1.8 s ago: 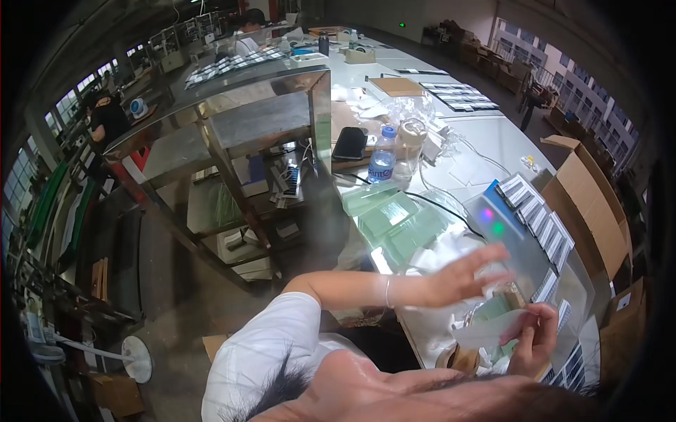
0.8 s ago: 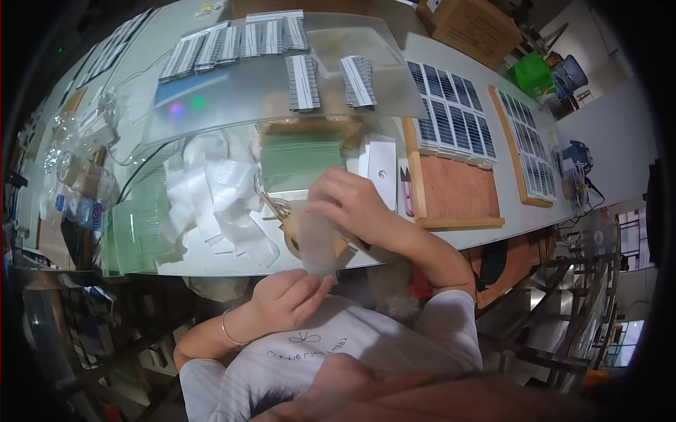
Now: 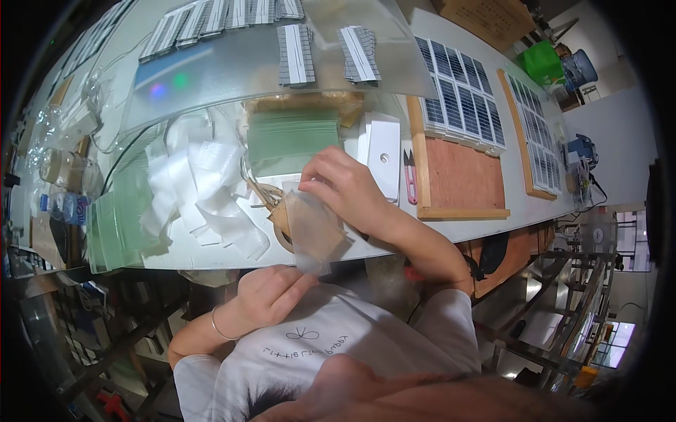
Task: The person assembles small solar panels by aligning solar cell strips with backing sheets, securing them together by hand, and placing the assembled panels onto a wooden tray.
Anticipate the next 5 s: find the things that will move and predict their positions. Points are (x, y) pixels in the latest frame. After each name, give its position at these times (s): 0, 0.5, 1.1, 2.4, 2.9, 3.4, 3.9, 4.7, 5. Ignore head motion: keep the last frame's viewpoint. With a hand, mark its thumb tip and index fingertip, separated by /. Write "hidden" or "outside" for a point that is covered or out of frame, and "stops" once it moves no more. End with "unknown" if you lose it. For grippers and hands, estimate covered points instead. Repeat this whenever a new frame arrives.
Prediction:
solar cell strip: (359, 54) (359, 54) (359, 62) (304, 224) stops
white backing sheet with hole: (383, 157) (383, 157) (383, 157) (383, 157) (383, 157) (383, 157) (383, 157) (382, 158) (399, 168)
left hand: (309, 285)/(312, 275) (308, 282)/(310, 273) (303, 280)/(301, 273) (297, 286)/(307, 274) (302, 273)/(313, 270) (302, 274)/(314, 269) (301, 273)/(313, 267) (300, 274)/(313, 269) (306, 276)/(314, 273)
right hand: (305, 190)/(309, 181) (349, 104)/(356, 77) (346, 31)/(352, 18) (289, 191)/(288, 174) (305, 186)/(305, 166) (313, 193)/(310, 179) (346, 165)/(346, 148) (397, 148)/(395, 127) (420, 147)/(430, 126)

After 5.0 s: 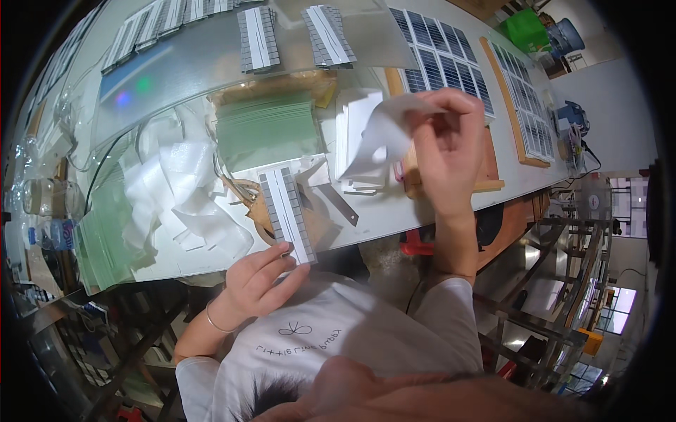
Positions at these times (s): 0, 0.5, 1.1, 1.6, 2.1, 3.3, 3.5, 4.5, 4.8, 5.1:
solar cell strip: (287, 216) hidden hidden (259, 200) (266, 203) (286, 227) (285, 225) (450, 46) (457, 44) (459, 44)
white backing sheet with hole: (381, 148) (285, 226) (288, 222) hidden hidden hidden hidden hidden hidden hidden
left hand: (295, 270)/(302, 268) (286, 276)/(294, 271) (289, 272)/(298, 267) (202, 227)/(205, 219) (207, 228)/(207, 226) (240, 243)/(224, 212) (238, 247)/(215, 215) (158, 219)/(149, 220) (106, 230)/(101, 226) (207, 216)/(201, 202)
right hand: (402, 123)/(411, 100) (287, 191)/(276, 175) (298, 186)/(282, 186) (302, 192)/(302, 159) (306, 193)/(313, 162) (325, 218)/(321, 208) (326, 222)/(320, 204) (435, 35)/(443, 38) (448, 34)/(452, 35) (267, 135)/(265, 115)

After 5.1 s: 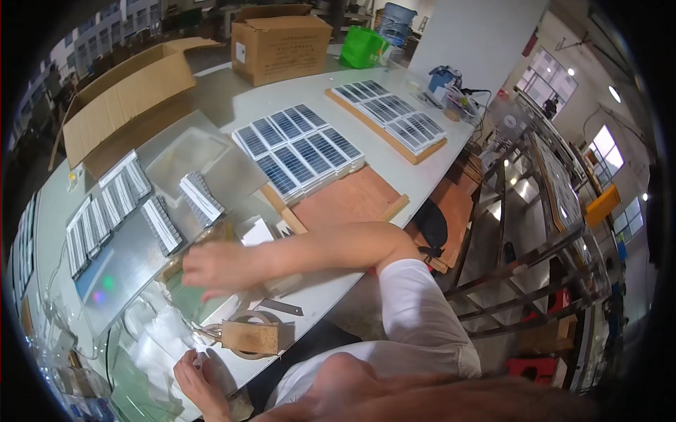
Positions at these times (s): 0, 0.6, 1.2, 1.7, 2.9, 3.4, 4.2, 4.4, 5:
translucent film strip: hidden hidden (130, 333) (139, 328) (244, 336) (249, 341) (246, 342) (245, 340) (252, 339)
left hand: (204, 361)/(193, 351) (209, 378)/(209, 378) (102, 305)/(94, 308) (103, 310)/(95, 315) (272, 364)/(262, 356) (280, 368)/(279, 363) (272, 379)/(270, 367) stops
right hand: (206, 286)/(196, 274) (237, 330)/(200, 312) (242, 327)/(222, 314) (203, 359)/(184, 350) (232, 320)/(220, 314) (242, 336)/(235, 328) (230, 313)/(227, 308) (230, 309)/(228, 304) (234, 304)/(232, 298)

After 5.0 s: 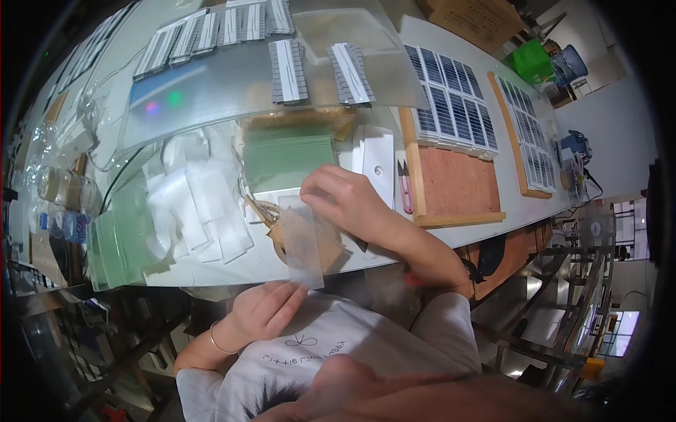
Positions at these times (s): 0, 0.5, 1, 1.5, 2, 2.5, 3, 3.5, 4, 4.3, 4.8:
solar cell strip: (351, 74) (349, 75) (382, 21) (302, 241) (301, 238) (299, 239) (300, 240) hidden hidden hidden (274, 228)
white backing sheet with hole: (378, 170) (378, 170) (378, 170) (378, 170) (378, 170) (378, 170) (377, 170) (307, 244) (301, 242) (301, 241) hidden
left hand: (290, 297)/(301, 286) (302, 293)/(306, 285) (291, 294)/(297, 292) (290, 305)/(302, 301) (298, 288)/(309, 283) (296, 288)/(308, 283) (297, 288)/(309, 284) (290, 293)/(302, 292) (291, 291)/(301, 286) (296, 286)/(302, 284) (223, 247)/(227, 231)
right hand: (308, 200)/(309, 192) (339, 66)/(342, 40) (384, 1)/outside (296, 216)/(287, 195) (310, 209)/(303, 184) (365, 164)/(368, 147) (384, 154)/(381, 131) (304, 218)/(297, 185) (300, 220)/(294, 214) (308, 214)/(297, 212) (316, 226)/(317, 196)

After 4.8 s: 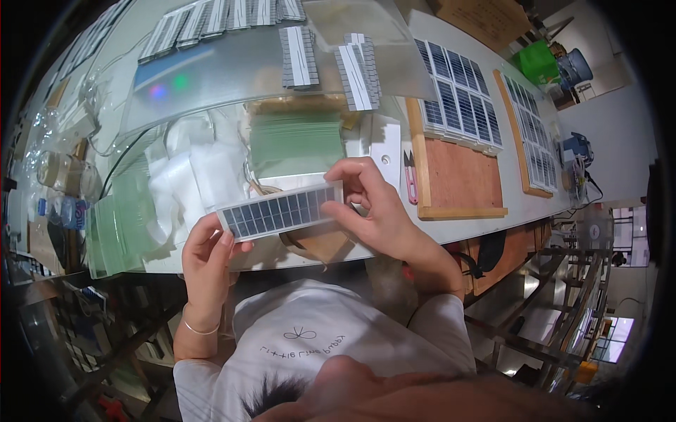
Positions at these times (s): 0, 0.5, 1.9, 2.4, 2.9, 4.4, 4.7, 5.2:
solar cell strip: (282, 212) (289, 212) (293, 214) (297, 223) (303, 242) (475, 76) stops
left hand: (227, 231)/(232, 215) (233, 234)/(234, 226) (236, 233)/(236, 228) (247, 240)/(242, 224) (260, 252)/(248, 220) (235, 239)/(237, 227) (237, 230)/(238, 224) (207, 217)/(210, 215)
right hand: (324, 211)/(327, 181) (334, 207)/(343, 177) (341, 203)/(343, 197) (342, 212)/(344, 184) (342, 226)/(338, 217) (475, 62)/(478, 61) (346, 134)/(345, 120) (304, 151)/(287, 111)

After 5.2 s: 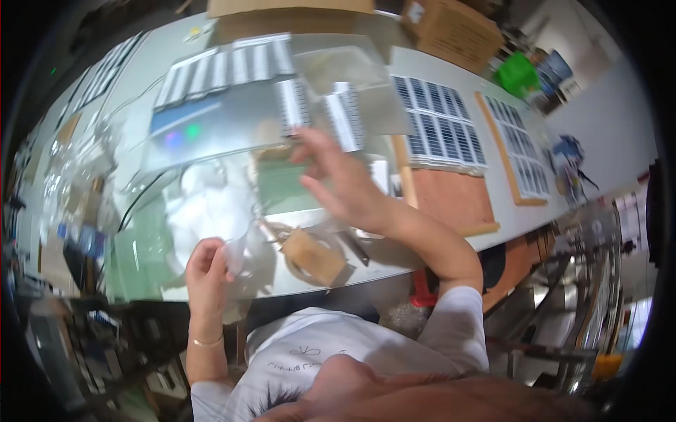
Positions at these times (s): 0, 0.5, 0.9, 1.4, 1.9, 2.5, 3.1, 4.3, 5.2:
translucent film strip: (241, 249) (253, 249) (228, 240) (252, 180) (231, 235) (330, 327) (319, 260) (313, 260) hidden
translucent film strip: hidden hidden (160, 253) (189, 231) hidden hidden hidden hidden hidden
solar cell strip: (341, 120) (341, 120) (341, 120) (341, 120) (341, 120) (341, 120) (341, 120) (344, 122) (313, 257)
left hand: (223, 248)/(226, 246) (239, 242)/(242, 240) (131, 257)/(129, 245) (173, 244)/(177, 234) (239, 250)/(234, 240) (194, 214)/(191, 198) (325, 302)/(331, 294) (320, 304)/(318, 295) (308, 314)/(318, 306)
right hand: (306, 189)/(290, 156) (278, 281)/(270, 242) (259, 213)/(262, 207) (264, 194)/(260, 182) (247, 246)/(248, 236) (334, 299)/(331, 296) (315, 220)/(315, 213) (342, 115)/(344, 83) (307, 235)/(300, 215)

